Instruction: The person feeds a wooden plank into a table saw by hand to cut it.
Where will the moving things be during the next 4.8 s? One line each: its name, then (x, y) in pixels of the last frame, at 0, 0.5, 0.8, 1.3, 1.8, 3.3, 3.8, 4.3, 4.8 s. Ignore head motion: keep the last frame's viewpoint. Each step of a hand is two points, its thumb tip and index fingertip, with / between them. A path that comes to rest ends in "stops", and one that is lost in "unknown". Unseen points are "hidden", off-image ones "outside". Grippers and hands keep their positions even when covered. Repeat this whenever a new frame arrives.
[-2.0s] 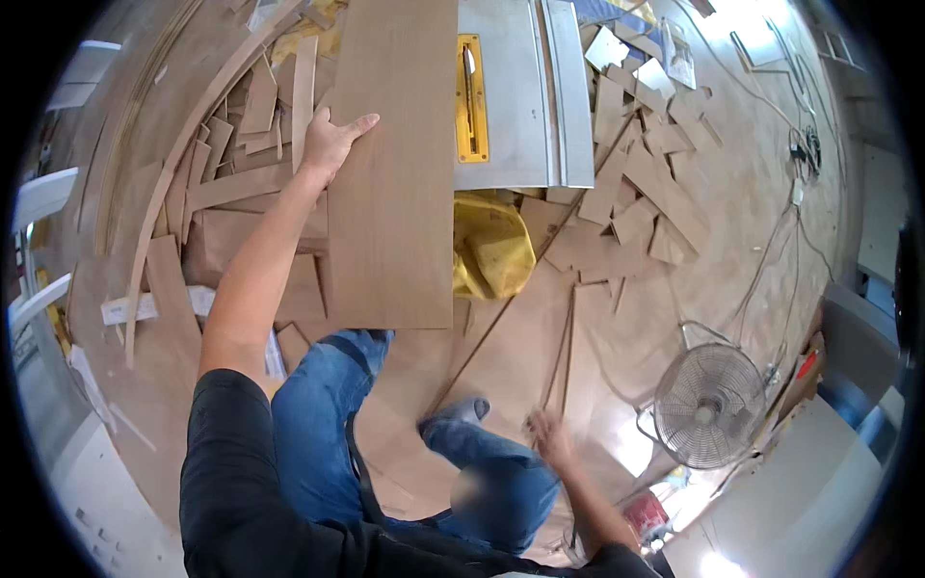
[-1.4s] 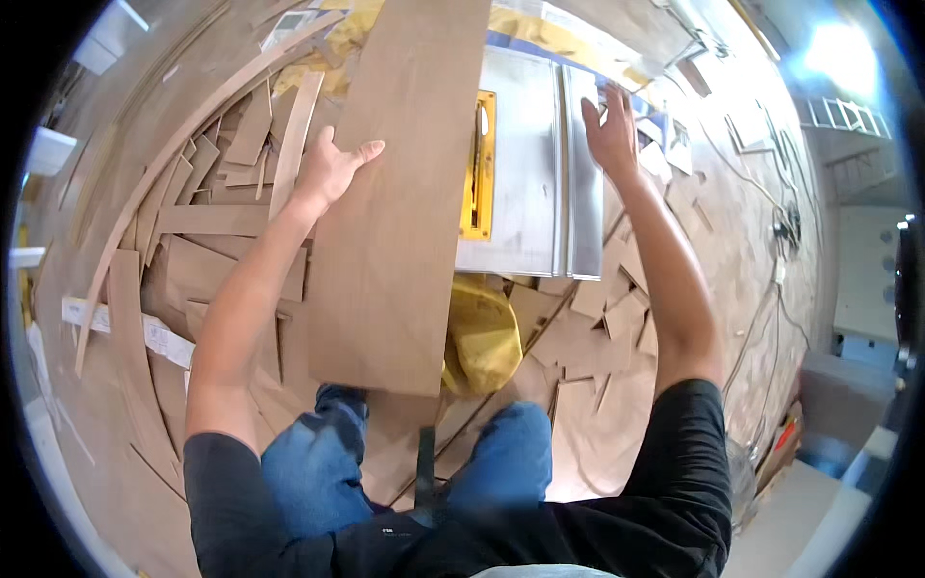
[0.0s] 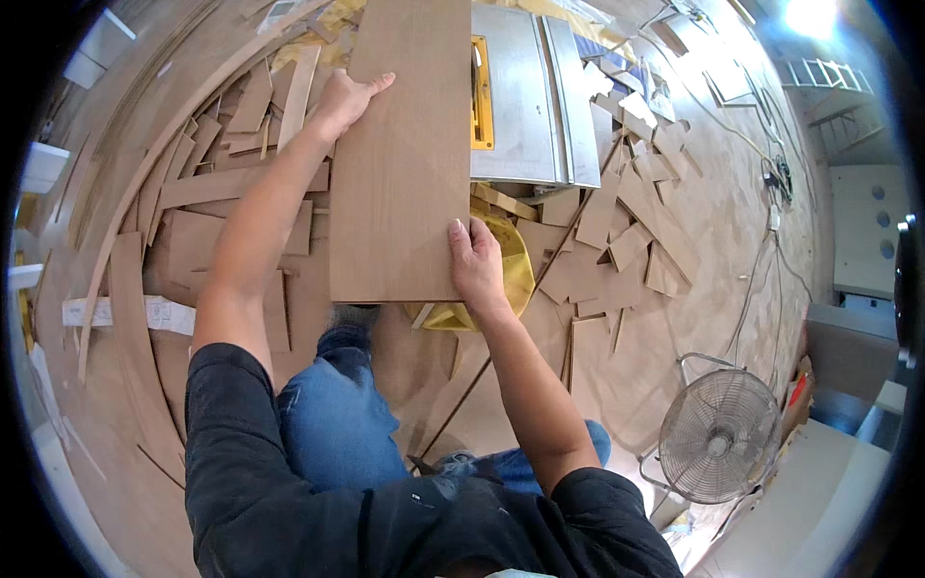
long wooden plank: (406, 137) (407, 140) (408, 147) (410, 162) (409, 174) (410, 191) (409, 206) (407, 200) (407, 209)
left hand: (395, 78)/(353, 80) (391, 54)/(346, 51) (398, 57)/(344, 51) (399, 70)/(354, 65) (396, 85)/(344, 79) (400, 92)/(356, 85) (394, 111)/(333, 100) (401, 87)/(357, 86) (397, 102)/(332, 91)
right hand: (452, 222)/(453, 221) (460, 202)/(454, 205) (461, 212)/(457, 213) (466, 232)/(463, 227) (464, 253)/(462, 247) (466, 312)/(467, 298) (469, 335)/(465, 323) (467, 349)/(465, 333) (466, 367)/(465, 352)

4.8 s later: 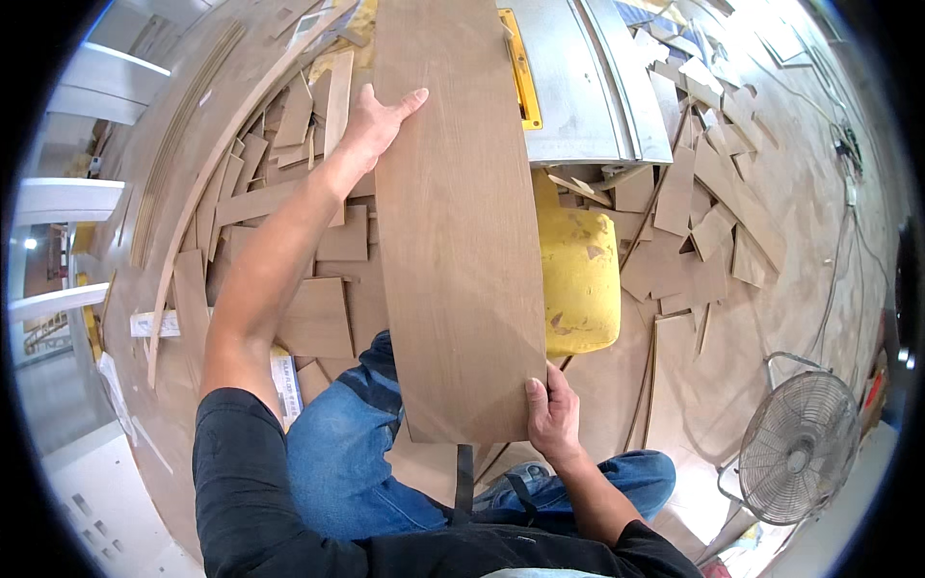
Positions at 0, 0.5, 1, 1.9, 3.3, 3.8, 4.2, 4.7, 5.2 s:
long wooden plank: (455, 205) (455, 216) (455, 212) (459, 231) (464, 230) (458, 198) stops
left hand: (429, 92)/(364, 92) (425, 118)/(363, 114) (428, 87)/(381, 89) (431, 116)/(388, 113) (452, 107)/(390, 107) (447, 132)/(373, 128) (440, 123)/(366, 119) (443, 138)/(369, 132) (444, 160)/(372, 149)
right hand: (530, 378)/(531, 360) (531, 405)/(533, 385) (530, 411)/(535, 389) (533, 440)/(535, 421) (550, 401)/(556, 379) (523, 256)/(529, 291) (519, 253)/(525, 283) (525, 270)/(532, 303) (528, 289)/(531, 321)

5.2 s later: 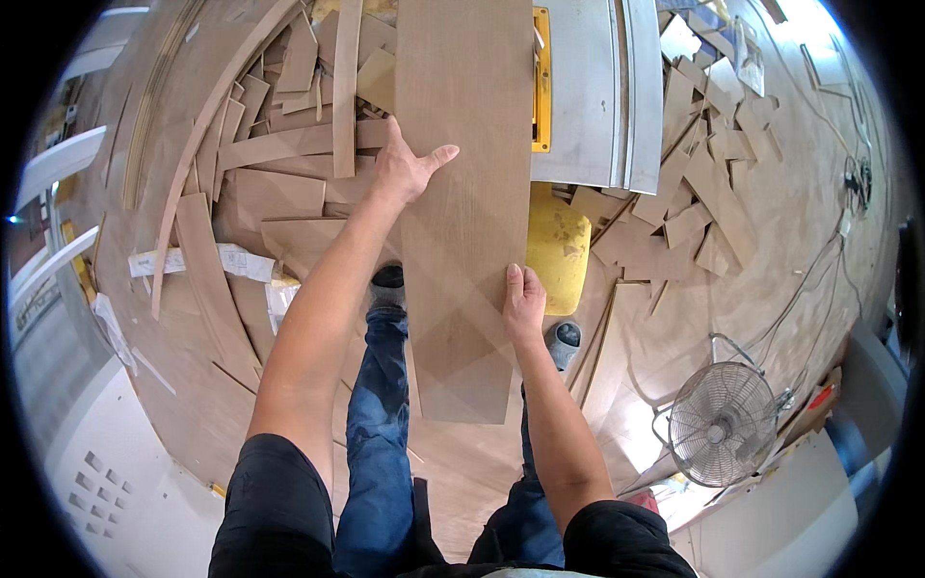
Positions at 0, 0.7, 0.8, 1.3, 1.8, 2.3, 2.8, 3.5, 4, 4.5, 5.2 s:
long wooden plank: (464, 182) (460, 190) (460, 192) (460, 198) (461, 204) (461, 209) (462, 215) (462, 224) (461, 230) (462, 238) (462, 241)
left hand: (457, 152)/(387, 121) (455, 175)/(389, 139) (454, 178)/(389, 144) (455, 197)/(386, 163) (457, 215)/(389, 183) (458, 231)/(394, 199) (459, 250)/(396, 217) (459, 271)/(397, 236) (458, 288)/(399, 253) (462, 305)/(404, 269) (459, 322)/(404, 284)
right hand: (513, 264)/(512, 285) (510, 285)/(509, 302) (510, 289)/(510, 305) (509, 303)/(509, 319) (509, 317)/(507, 328) (509, 328)/(506, 341) (508, 343)/(505, 352) (506, 360)/(502, 368) (506, 371)/(504, 380) (505, 381)/(504, 390) (503, 392)/(500, 398)

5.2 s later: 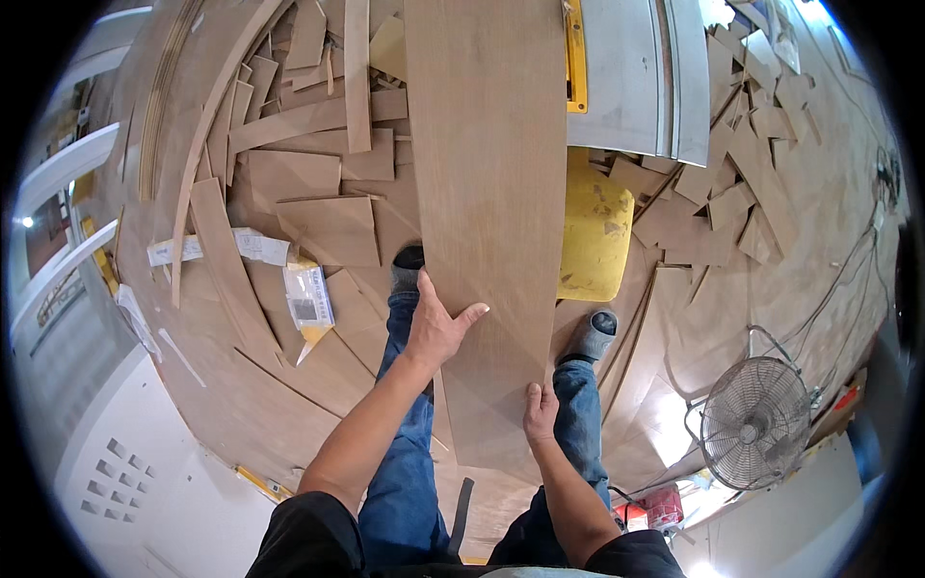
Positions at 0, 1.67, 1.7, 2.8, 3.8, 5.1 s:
long wooden plank: (490, 217) hidden hidden (357, 88) (370, 89) (359, 93)
small rectangular wood offcut: hidden hidden hidden hidden (628, 174) (649, 23)
left hand: (486, 307)/(426, 265) (176, 44)/(223, 78) (159, 60)/(207, 89) (234, 179)/(240, 192) (271, 176)/(269, 181) (267, 170)/(271, 188)
right hand: (534, 383)/(530, 390) (682, 309)/(700, 236) (690, 290)/(714, 194) (378, 154)/(364, 105) (625, 186)/(645, 180) (706, 62)/(692, 78)

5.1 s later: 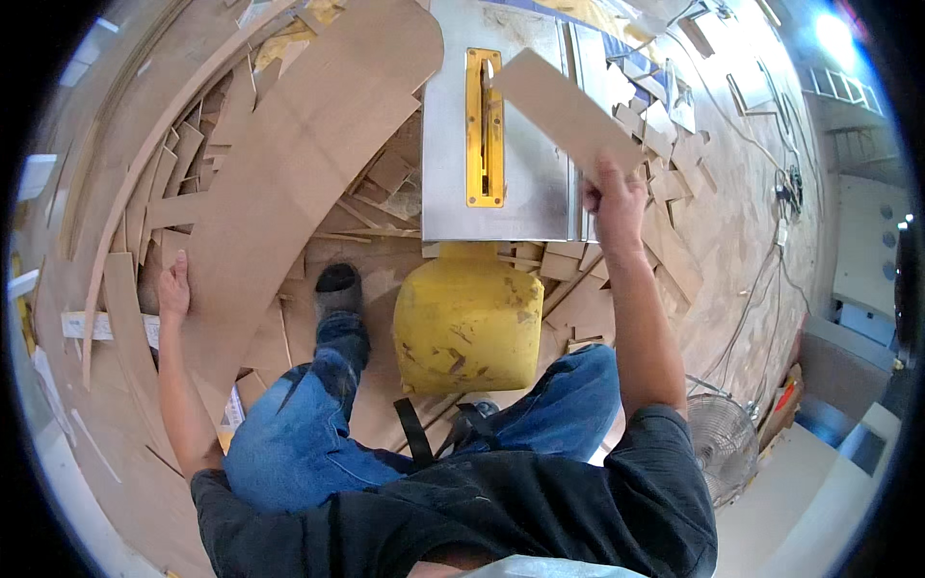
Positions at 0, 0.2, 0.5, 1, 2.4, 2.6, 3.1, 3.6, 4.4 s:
long wooden plank: (277, 181) (284, 180) (280, 183) (282, 179) (285, 161) (290, 164) (292, 174) (303, 176) (303, 187)
small rectangular wood offcut: (567, 114) (622, 108) (721, 115) (656, 91) hidden hidden hidden hidden hidden
left hand: (182, 252)/(185, 273) (185, 247)/(187, 269) (181, 254)/(177, 272) (179, 244)/(178, 264) (161, 229)/(158, 247) (162, 227)/(163, 243) (157, 239)/(158, 260) (168, 258)/(167, 292) (164, 270)/(161, 303)
right hand: (618, 145)/(603, 163) (629, 146)/(610, 162) (723, 161)/(701, 166) (657, 146)/(641, 157) (368, 143)/(365, 104) (378, 150)/(370, 108) (374, 158)/(371, 115) (383, 164)/(372, 125) (380, 179)/(367, 141)

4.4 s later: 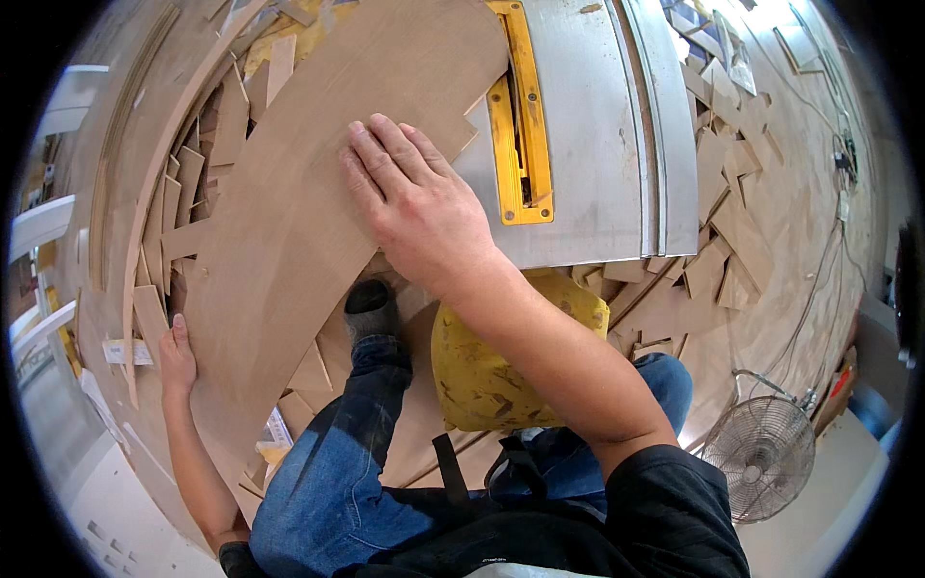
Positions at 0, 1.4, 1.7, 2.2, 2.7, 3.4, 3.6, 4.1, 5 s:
long wooden plank: (301, 210) (292, 191) (288, 195) (304, 213) (304, 215) (301, 208) (288, 197) (288, 193) (288, 186)
left hand: (176, 316)/(183, 343) (167, 282)/(176, 299) (167, 288)/(175, 309) (183, 325)/(190, 351) (182, 335)/(194, 358) (178, 310)/(186, 337) (175, 297)/(180, 325) (169, 281)/(172, 305) (159, 268)/(162, 290)
right hand: (378, 198)/(351, 151) (367, 185)/(347, 136) (367, 184)/(343, 138) (383, 182)/(360, 136) (387, 191)/(364, 144) (378, 195)/(360, 145) (372, 182)/(354, 136) (373, 179)/(357, 131) (370, 182)/(342, 139)

